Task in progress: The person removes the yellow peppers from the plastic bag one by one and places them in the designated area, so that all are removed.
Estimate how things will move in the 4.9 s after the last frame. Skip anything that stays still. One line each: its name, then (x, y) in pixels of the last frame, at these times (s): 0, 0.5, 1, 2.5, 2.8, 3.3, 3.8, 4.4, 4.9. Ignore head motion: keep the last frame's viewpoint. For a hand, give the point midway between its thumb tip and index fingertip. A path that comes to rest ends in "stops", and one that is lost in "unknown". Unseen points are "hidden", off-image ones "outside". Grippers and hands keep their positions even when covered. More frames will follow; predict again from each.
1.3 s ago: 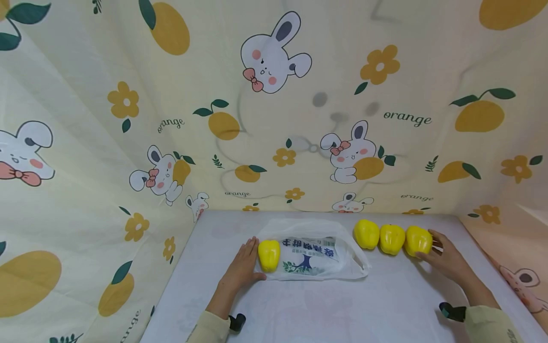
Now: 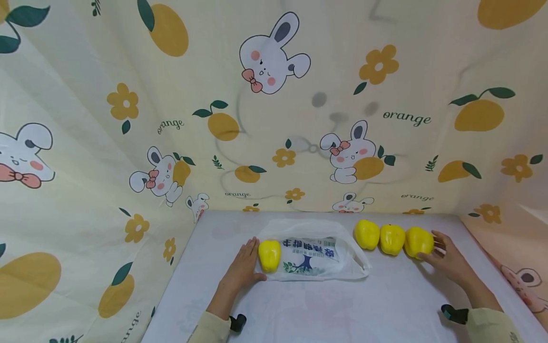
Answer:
right hand: (430, 241) (429, 235) (417, 233) (349, 238) (340, 242) (322, 247) (308, 252) (293, 254) (284, 255)

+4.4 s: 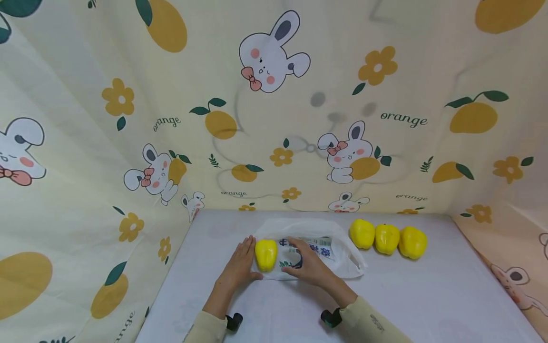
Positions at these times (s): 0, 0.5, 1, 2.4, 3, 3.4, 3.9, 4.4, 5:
yellow bell pepper: (266, 254) (266, 254) (266, 255) (269, 254) (277, 251) (286, 251) (300, 249) (310, 245) (325, 243)
right hand: (289, 253) (280, 255) (276, 254) (277, 254) (285, 251) (294, 251) (309, 249) (319, 246) (334, 244)

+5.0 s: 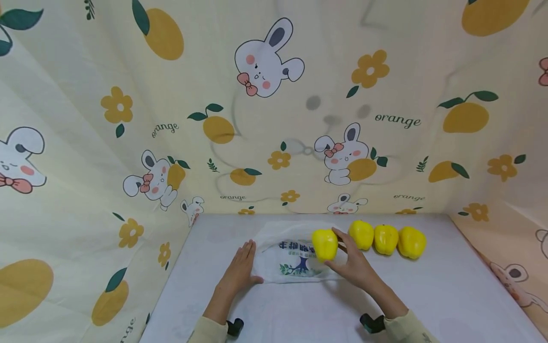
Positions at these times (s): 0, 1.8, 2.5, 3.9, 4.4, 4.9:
yellow bell pepper: (325, 245) (383, 237) (405, 235) (443, 238) (445, 243) (441, 247)
right hand: (333, 245) (391, 238) (413, 236) (452, 237) (455, 241) (450, 244)

